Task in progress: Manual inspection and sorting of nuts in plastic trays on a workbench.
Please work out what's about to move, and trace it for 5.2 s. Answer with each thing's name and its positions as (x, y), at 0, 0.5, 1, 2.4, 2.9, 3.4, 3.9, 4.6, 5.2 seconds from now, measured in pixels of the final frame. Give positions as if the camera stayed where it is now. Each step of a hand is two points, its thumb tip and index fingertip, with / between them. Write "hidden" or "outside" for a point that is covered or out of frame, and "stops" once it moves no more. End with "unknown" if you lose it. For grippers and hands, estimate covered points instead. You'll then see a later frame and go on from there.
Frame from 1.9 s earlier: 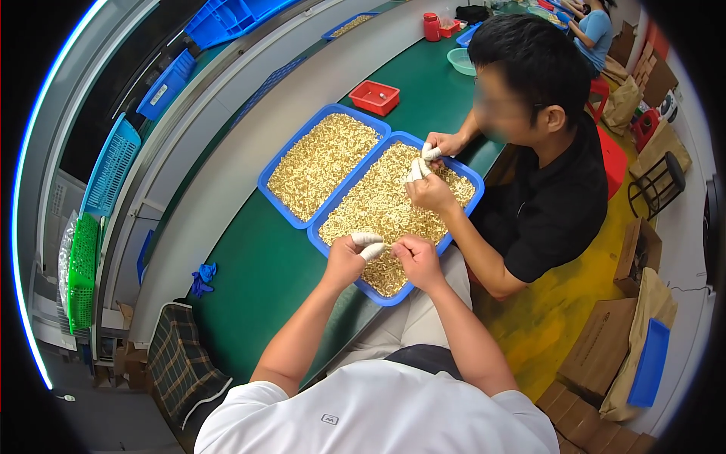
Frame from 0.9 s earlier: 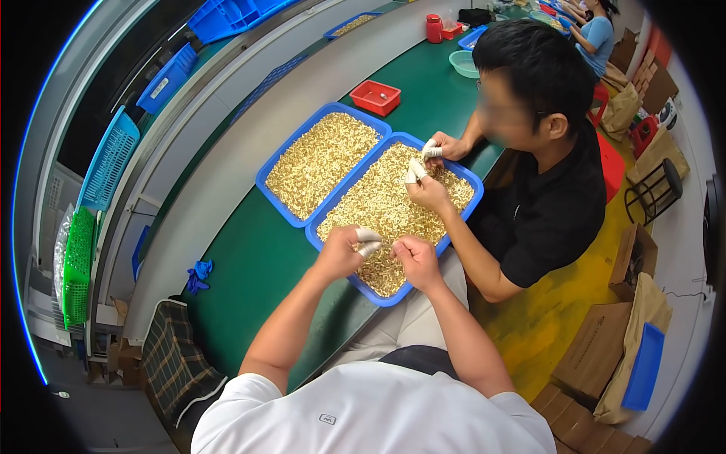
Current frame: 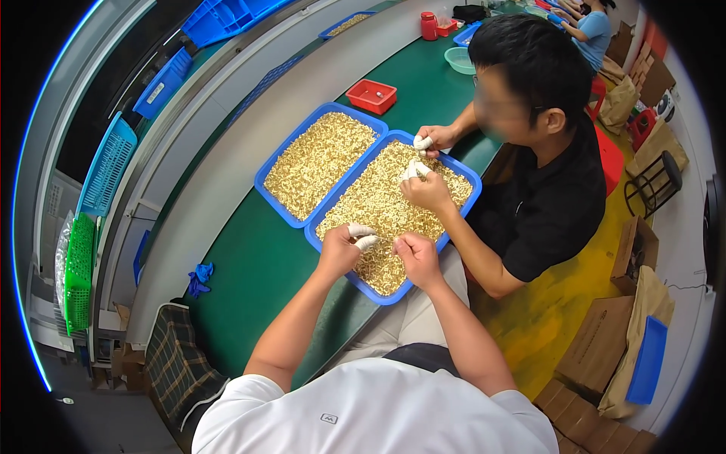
left hand: (375, 239)/(374, 234) (373, 242)/(371, 235) (371, 243)/(369, 237) (377, 245)/(375, 243) (385, 265)/(386, 250) (381, 261)/(380, 251) (370, 237)/(371, 231) stops

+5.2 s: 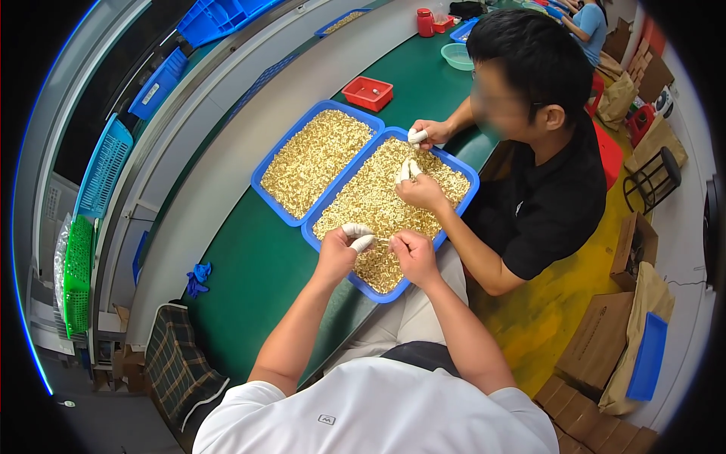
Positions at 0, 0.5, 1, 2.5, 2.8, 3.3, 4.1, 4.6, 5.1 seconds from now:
left hand: (371, 237)/(372, 233) (371, 236)/(373, 238) (382, 263)/(380, 254) (377, 240)/(374, 236) (378, 243)/(375, 238) (374, 237)/(376, 233) (380, 244)/(379, 238) (350, 241)/(346, 226) (369, 237)/(367, 236)

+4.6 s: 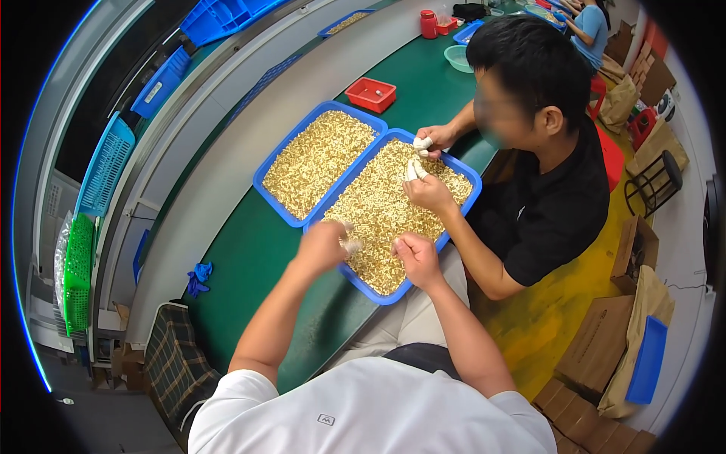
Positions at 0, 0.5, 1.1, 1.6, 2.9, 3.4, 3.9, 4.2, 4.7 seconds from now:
thin metal pin: (392, 245) (390, 243) (389, 242) (387, 242) (383, 242) (381, 246) (377, 248) (378, 246) (381, 242)
left hand: (352, 242)/(347, 227) (370, 238)/(369, 238) (368, 240)/(371, 232) (366, 242)/(369, 233) (363, 244)/(367, 234) (354, 248)/(362, 240) (364, 247)/(366, 240) (367, 239)/(367, 234) (368, 236)/(368, 231)
right hand: (396, 239)/(396, 249) (396, 240)/(397, 250) (396, 240)/(397, 249) (393, 241)/(396, 250) (390, 242)/(392, 244) (387, 246)/(391, 249) (384, 248)/(387, 249) (385, 247)/(388, 248) (388, 242)/(391, 245)

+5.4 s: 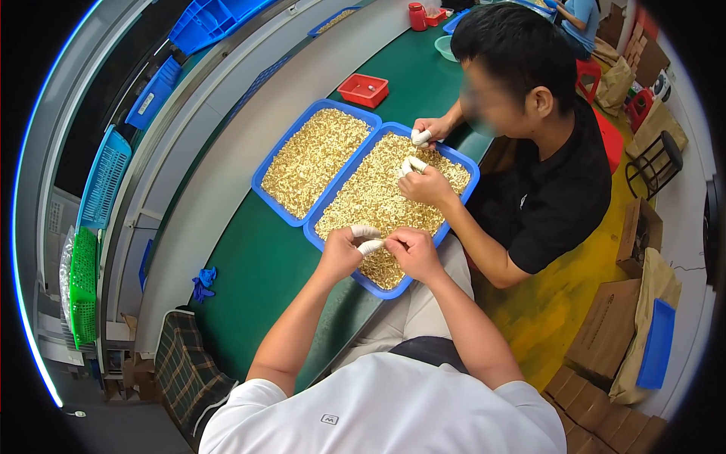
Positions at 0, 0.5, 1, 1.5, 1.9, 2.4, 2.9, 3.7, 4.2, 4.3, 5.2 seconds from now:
left hand: (377, 239)/(377, 233) (382, 246)/(380, 240) (368, 237)/(368, 228) (369, 239)/(370, 232) (366, 238)/(367, 231) (373, 236)/(374, 228) (378, 247)/(371, 243) (373, 235)/(371, 229) (376, 239)/(375, 234) (377, 240)/(376, 234) (345, 211)/(339, 196)

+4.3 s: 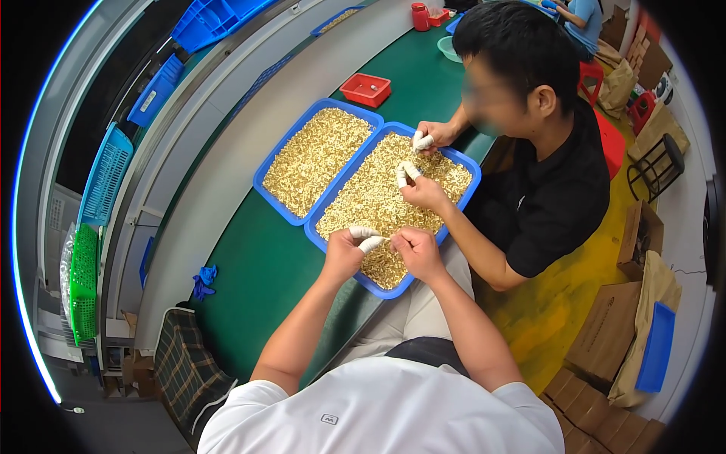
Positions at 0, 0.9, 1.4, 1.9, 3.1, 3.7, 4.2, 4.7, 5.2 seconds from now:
left hand: (378, 239)/(377, 234) (347, 210)/(341, 196) (354, 221)/(351, 215) (377, 264)/(372, 247) (370, 238)/(368, 231) (371, 241)/(370, 236) (364, 229)/(368, 228) (372, 243)/(375, 238) (390, 250)/(390, 236)

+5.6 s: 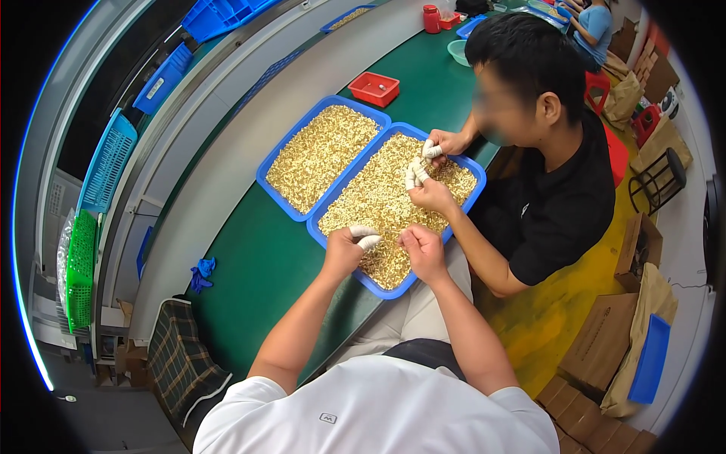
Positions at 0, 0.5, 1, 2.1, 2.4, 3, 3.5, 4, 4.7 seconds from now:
left hand: (378, 238)/(376, 233) (383, 235)/(383, 235) (386, 250)/(385, 243) (382, 238)/(381, 232) (374, 231)/(373, 227) (390, 246)/(389, 236) (375, 232)/(374, 227) (344, 204)/(345, 198) (374, 235)/(374, 229)

